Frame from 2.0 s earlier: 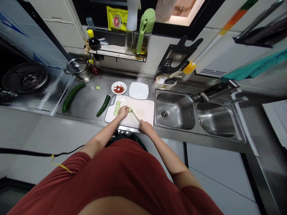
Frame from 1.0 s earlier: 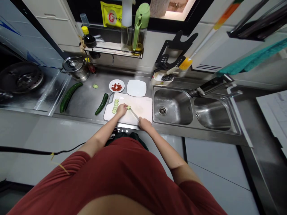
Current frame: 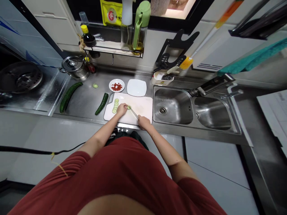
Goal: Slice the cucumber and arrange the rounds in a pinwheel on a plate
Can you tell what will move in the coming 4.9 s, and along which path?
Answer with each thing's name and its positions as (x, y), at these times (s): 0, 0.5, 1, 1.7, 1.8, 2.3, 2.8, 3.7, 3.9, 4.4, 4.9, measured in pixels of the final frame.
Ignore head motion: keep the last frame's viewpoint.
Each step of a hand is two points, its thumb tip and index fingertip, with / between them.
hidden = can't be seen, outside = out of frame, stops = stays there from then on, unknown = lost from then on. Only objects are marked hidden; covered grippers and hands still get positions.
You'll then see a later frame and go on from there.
kitchen knife with black handle: (135, 115) (136, 115) (137, 116) (138, 112) (138, 112) (137, 112) (136, 111) (135, 110) (135, 110) (138, 109) (147, 109)
cucumber slice: (129, 107) (129, 107) (129, 107) (128, 107) (129, 107) (129, 107) (130, 108) (114, 114) stops
left hand: (127, 108)/(128, 107) (126, 108)/(128, 106) (126, 108)/(128, 107) (129, 108)/(128, 106) (129, 108)/(128, 106) (129, 110)/(128, 105) (130, 109)/(129, 107) (113, 113)/(112, 112) stops
right hand: (140, 120)/(138, 119) (140, 121)/(139, 120) (141, 123)/(141, 122) (140, 120)/(141, 119) (140, 119)/(141, 118) (140, 118)/(141, 118) (140, 118)/(140, 118) (139, 117)/(140, 117) (139, 117)/(140, 117) (141, 116)/(142, 115) (147, 112)/(147, 113)

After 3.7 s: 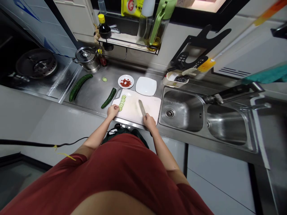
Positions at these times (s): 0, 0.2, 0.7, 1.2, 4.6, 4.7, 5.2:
kitchen knife with black handle: (142, 109) (142, 109) (146, 108) (155, 110) (160, 107) stops
white square plate: (146, 86) (146, 86) (146, 86) (146, 86) (142, 100) (142, 101) (139, 105)
left hand: (119, 109)/(118, 108) (119, 108)/(118, 108) (118, 108)/(118, 107) (119, 108)/(118, 107) (130, 103)/(130, 104) (130, 105)/(129, 105) (128, 110)/(126, 110)
right hand: (145, 117)/(145, 117) (145, 117)/(145, 117) (147, 115)/(148, 115) (154, 113)/(153, 113) (151, 107)/(152, 107) (150, 109)/(152, 109) (146, 115)/(148, 115)

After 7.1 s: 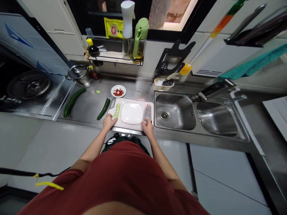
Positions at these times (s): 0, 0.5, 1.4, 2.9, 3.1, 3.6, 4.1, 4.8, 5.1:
cucumber slice: (114, 118) (115, 117) (130, 111) (132, 106) stops
left hand: (116, 118)/(112, 117) (116, 119)/(113, 118) (129, 110)/(128, 108) (132, 108)/(133, 104) stops
right hand: (143, 122)/(144, 120) (143, 121)/(143, 120) (133, 110)/(132, 107) (134, 109)/(133, 109) (134, 109)/(133, 109) (134, 110)/(133, 110) (134, 109)/(133, 109) (133, 113)/(132, 110) (133, 112)/(133, 109)

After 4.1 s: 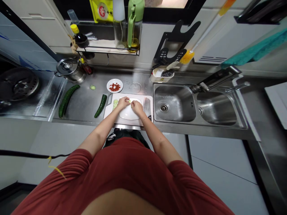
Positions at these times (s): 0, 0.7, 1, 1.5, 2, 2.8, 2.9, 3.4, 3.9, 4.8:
left hand: (130, 104)/(129, 100) (129, 104)/(130, 101) (129, 103)/(130, 100) (130, 102)/(130, 99) (130, 101)/(130, 99) (130, 101)/(130, 98) (130, 101)/(130, 98) (127, 104)/(130, 103) (126, 104)/(128, 102) (114, 114)/(112, 113)
right hand: (133, 104)/(132, 104) (132, 108)/(131, 105) (132, 108)/(131, 105) (131, 107)/(131, 104) (131, 106)/(131, 104) (131, 106)/(131, 104) (131, 106)/(131, 104) (131, 107)/(131, 105) (132, 107)/(131, 103) (134, 111)/(133, 109)

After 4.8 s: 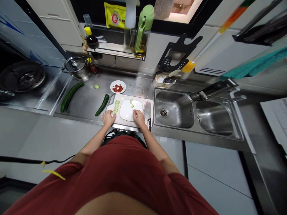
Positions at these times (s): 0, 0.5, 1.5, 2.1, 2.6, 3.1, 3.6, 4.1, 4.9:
cucumber slice: (113, 114) (113, 114) (130, 101) (132, 102) (131, 104) (130, 100) (129, 98) (129, 98) (131, 101)
left hand: (115, 114)/(113, 112) (114, 114)/(113, 113) (129, 101)/(126, 99) (127, 98)/(130, 103) (131, 101)/(132, 101) (131, 102)/(130, 97) (132, 101)/(130, 94) (132, 101)/(129, 94) (132, 102)/(129, 98)
right hand: (135, 113)/(134, 111) (135, 113)/(134, 111) (134, 100)/(133, 98) (134, 98)/(134, 100) (134, 101)/(132, 102) (133, 102)/(132, 103) (133, 101)/(132, 103) (133, 100)/(133, 103) (135, 101)/(134, 101)

